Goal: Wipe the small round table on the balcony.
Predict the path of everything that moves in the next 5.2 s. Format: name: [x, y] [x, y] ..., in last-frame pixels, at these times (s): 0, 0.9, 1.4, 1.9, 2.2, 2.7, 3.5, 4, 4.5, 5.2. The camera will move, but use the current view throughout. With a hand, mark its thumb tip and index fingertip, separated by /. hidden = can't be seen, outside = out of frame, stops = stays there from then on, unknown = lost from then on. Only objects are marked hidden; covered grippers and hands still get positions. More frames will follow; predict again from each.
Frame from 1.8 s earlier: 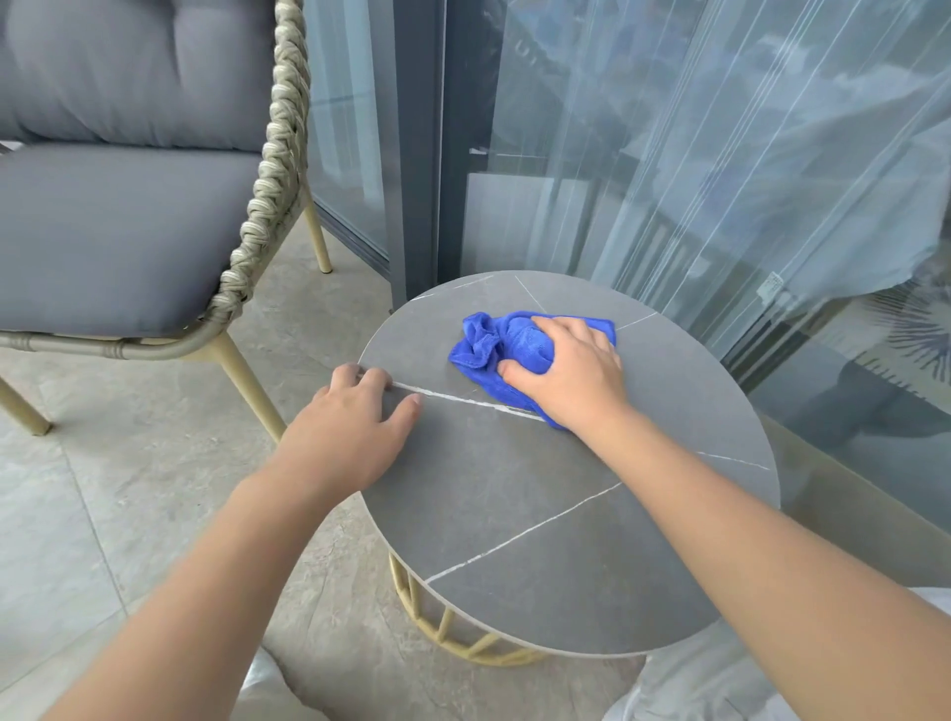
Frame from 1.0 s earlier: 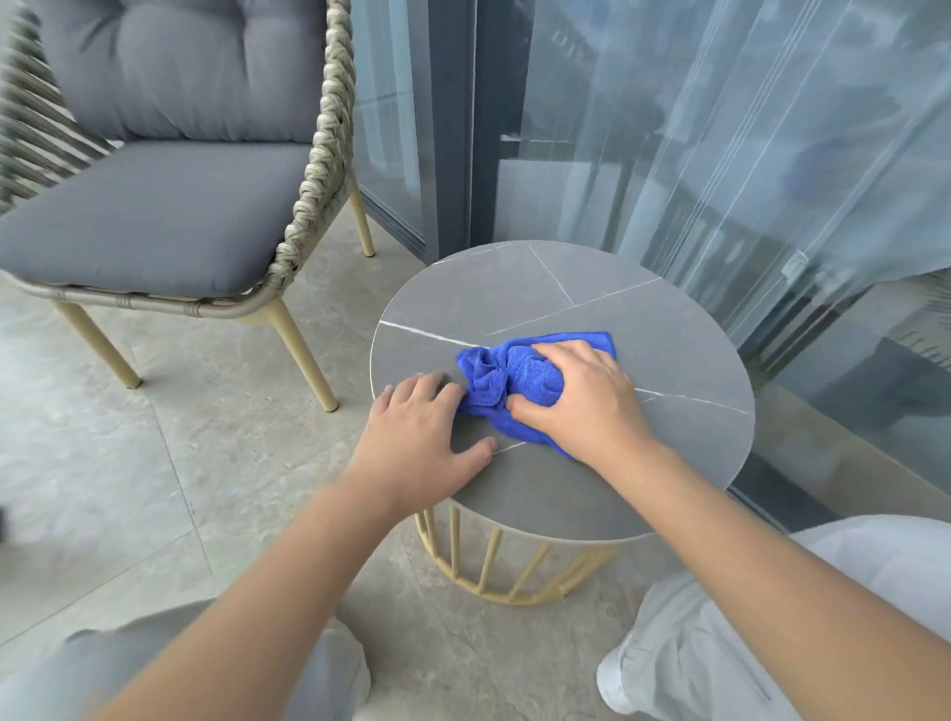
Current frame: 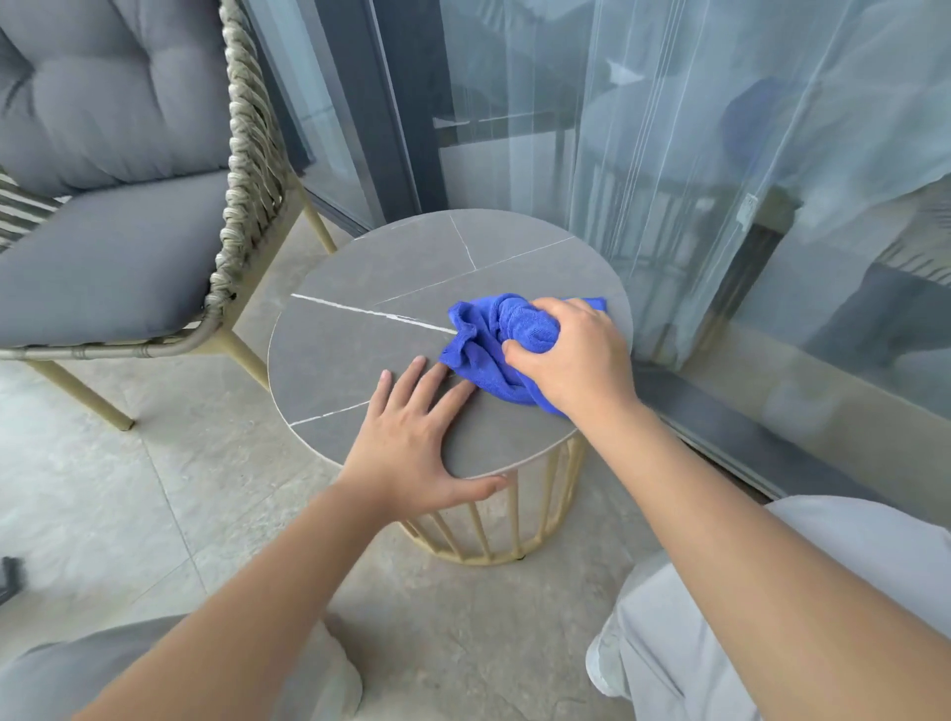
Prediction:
blue cleaning cloth: [513, 339] [458, 282] [450, 276] [449, 270] [452, 268] [453, 270] [447, 267] [429, 264] [421, 265] [474, 302]
small round gray table with gold base: [450, 345] [429, 276] [402, 273] stops
left hand: [504, 481]/[472, 375] [438, 378]/[427, 301] [432, 372]/[423, 299] [419, 320]/[423, 298] [418, 275]/[408, 279] [417, 276]/[413, 271] [414, 286]/[402, 283] [396, 291]/[385, 290] [398, 287]/[382, 283] [462, 289]/[454, 284]
right hand: [507, 343]/[527, 315] [439, 296]/[468, 259] [436, 289]/[464, 260] [437, 284]/[463, 250] [441, 277]/[467, 246] [442, 278]/[471, 248] [432, 264]/[459, 244] [415, 263]/[441, 247] [407, 260]/[434, 247] [508, 284]/[487, 297]

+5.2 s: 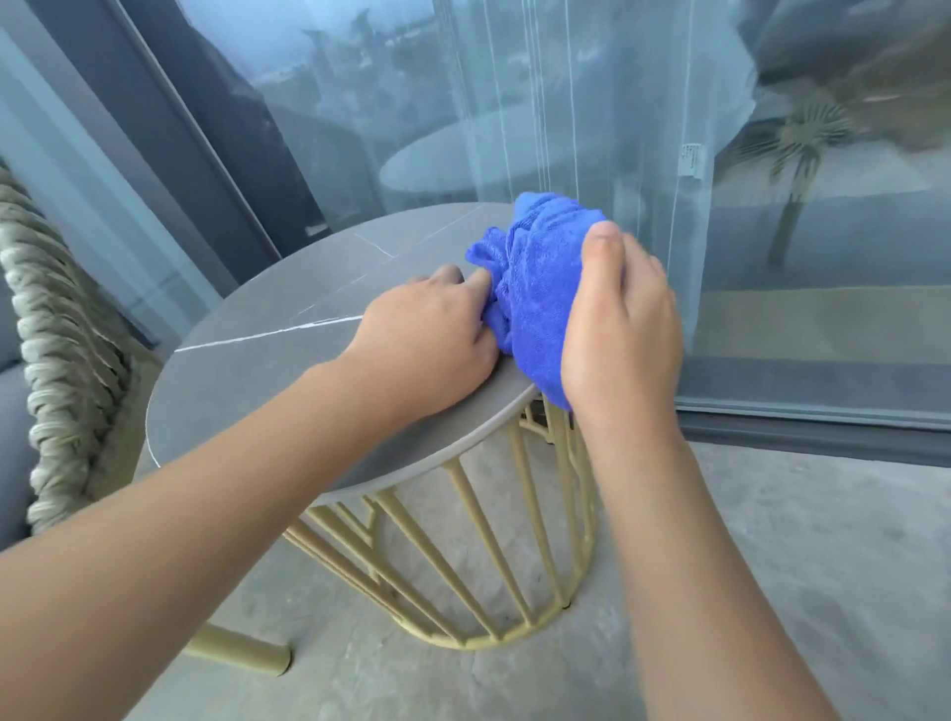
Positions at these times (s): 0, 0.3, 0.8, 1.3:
blue cleaning cloth: [542, 290] [603, 306] [619, 326] [616, 341]
left hand: [485, 307]/[470, 307] [535, 313]/[501, 311] [591, 274]/[586, 269] [580, 266]/[585, 243]
right hand: [601, 224]/[560, 274] [681, 268]/[662, 323] [668, 313]/[625, 323] [611, 316]/[608, 313]

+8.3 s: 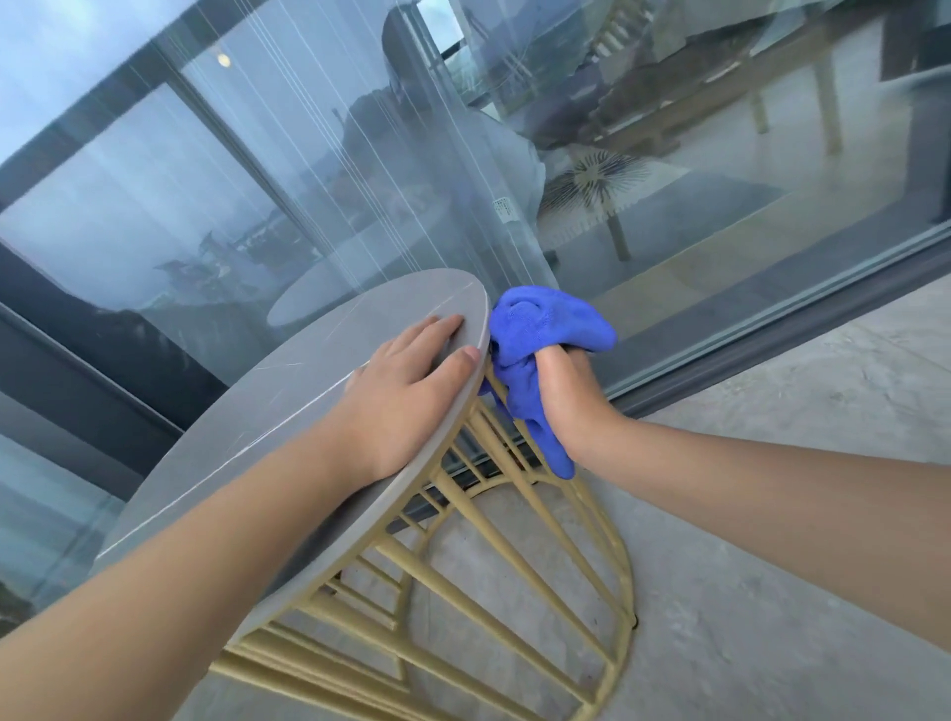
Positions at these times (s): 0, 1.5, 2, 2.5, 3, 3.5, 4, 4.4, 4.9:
blue cleaning cloth: [538, 349] [605, 431] [622, 468] [637, 500] [594, 409] [575, 365] [583, 404] [615, 465] [647, 527]
left hand: [479, 343]/[466, 308] [511, 297]/[511, 310] [514, 303]/[504, 276] [513, 297]/[506, 276] [507, 301]/[495, 284] [507, 305]/[493, 284] [510, 323]/[487, 289] [503, 319]/[490, 285] [495, 318]/[491, 284]
right hand: [522, 355]/[542, 363] [576, 430]/[570, 457] unknown

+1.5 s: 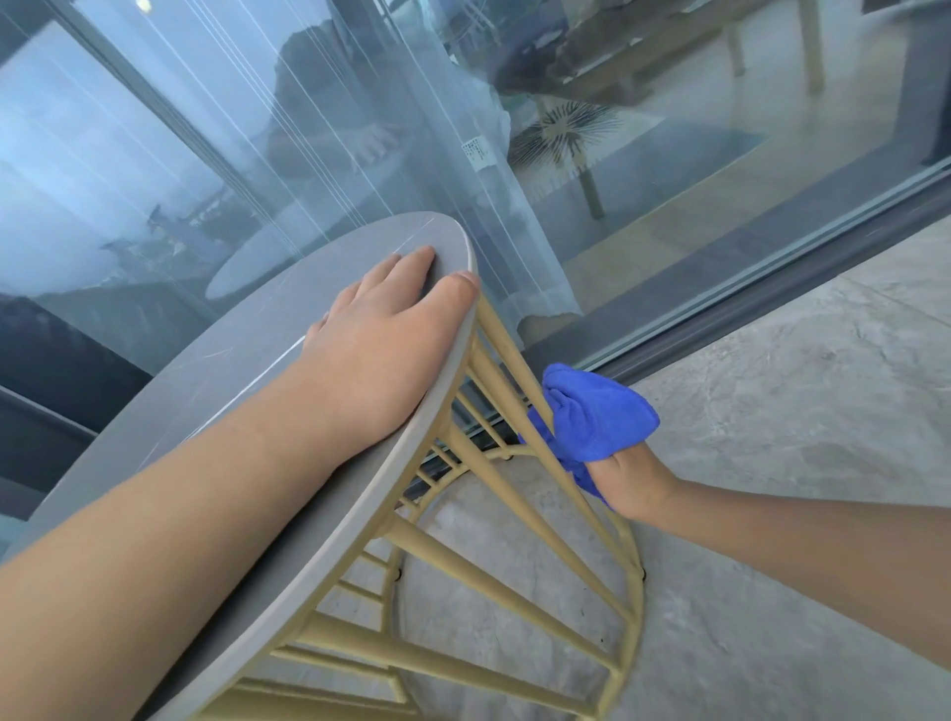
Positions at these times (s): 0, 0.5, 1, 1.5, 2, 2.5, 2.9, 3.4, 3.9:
blue cleaning cloth: [588, 419] [609, 457] [625, 489] [575, 392] [551, 344] [563, 392] [602, 458] [636, 515] [635, 519]
left hand: [462, 259]/[466, 277] [467, 267]/[455, 232] [465, 259]/[458, 232] [459, 265]/[445, 243] [457, 270]/[441, 243] [461, 295]/[433, 250] [451, 290]/[436, 244] [440, 289]/[437, 243] [440, 287]/[440, 246]

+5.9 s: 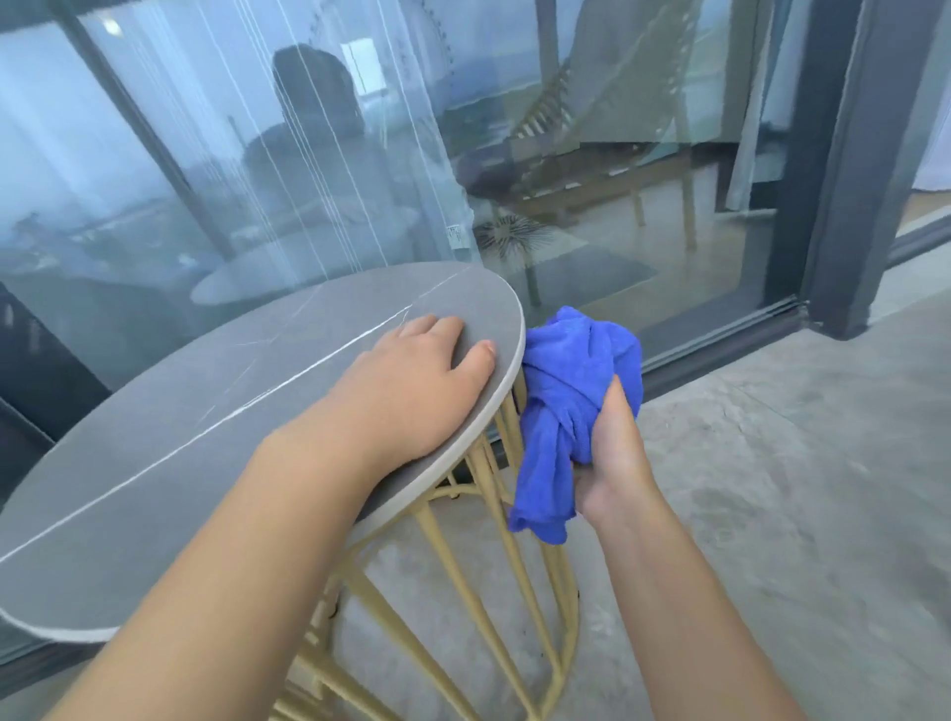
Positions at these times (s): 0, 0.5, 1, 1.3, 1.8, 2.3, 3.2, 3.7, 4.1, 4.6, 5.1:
blue cleaning cloth: [569, 398] [544, 444] [532, 423] [535, 445] [552, 554] [563, 591] [528, 440] [580, 448] [525, 443] [573, 385] [574, 425]
small round gray table with gold base: [267, 446] [267, 446] [267, 446] [267, 446] [267, 446] [267, 446] [267, 446] [267, 446] [280, 427] [311, 428] [337, 424]
left hand: [489, 336]/[466, 338] [495, 336]/[479, 337] [495, 335]/[477, 345] [518, 350]/[500, 321] [520, 374]/[500, 321] [512, 373]/[498, 322] [486, 378]/[477, 332] [458, 419]/[432, 354] [453, 415]/[420, 347] [541, 348]/[468, 339] [526, 345]/[474, 350]
right hand: [578, 362]/[556, 383] [538, 403]/[579, 400] [541, 368]/[513, 360] [540, 409]/[525, 392] [547, 518]/[530, 514] [558, 556]/[536, 558] [542, 403]/[522, 389] [630, 435]/[607, 453] [505, 441]/[525, 389] [568, 365]/[550, 361] [598, 369]/[578, 384]

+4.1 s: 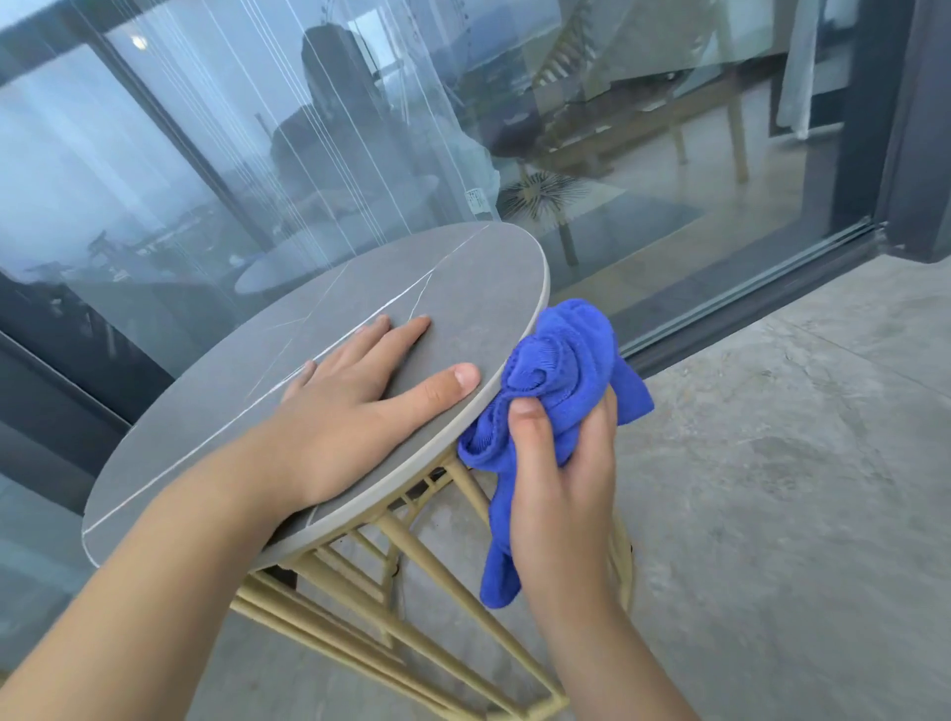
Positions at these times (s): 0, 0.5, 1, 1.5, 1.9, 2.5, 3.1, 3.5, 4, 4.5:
blue cleaning cloth: [553, 394] [602, 331] [607, 374] [616, 430] [631, 491] [645, 567] [616, 446] [637, 403] [601, 381] [573, 322]
small round gray table with gold base: [319, 401] [350, 397] [367, 392] [367, 392] [367, 392] [367, 392] [367, 392] [367, 392] [355, 393] [318, 411]
left hand: [470, 368]/[440, 309] [562, 294]/[490, 297] [546, 293]/[497, 308] [539, 295]/[505, 311] [540, 285]/[505, 314] [541, 288]/[502, 309] [541, 320]/[499, 286] [441, 403]/[410, 314] [442, 385]/[404, 321] [470, 338]/[383, 334]
right hand: [529, 392]/[550, 339] [595, 310]/[577, 310] [627, 311]/[609, 330] [595, 431]/[605, 413] [630, 484]/[617, 485] [646, 536]/[631, 531] [620, 418]/[619, 392] [627, 401]/[626, 376] [570, 391]/[604, 346] [544, 323]/[542, 305]

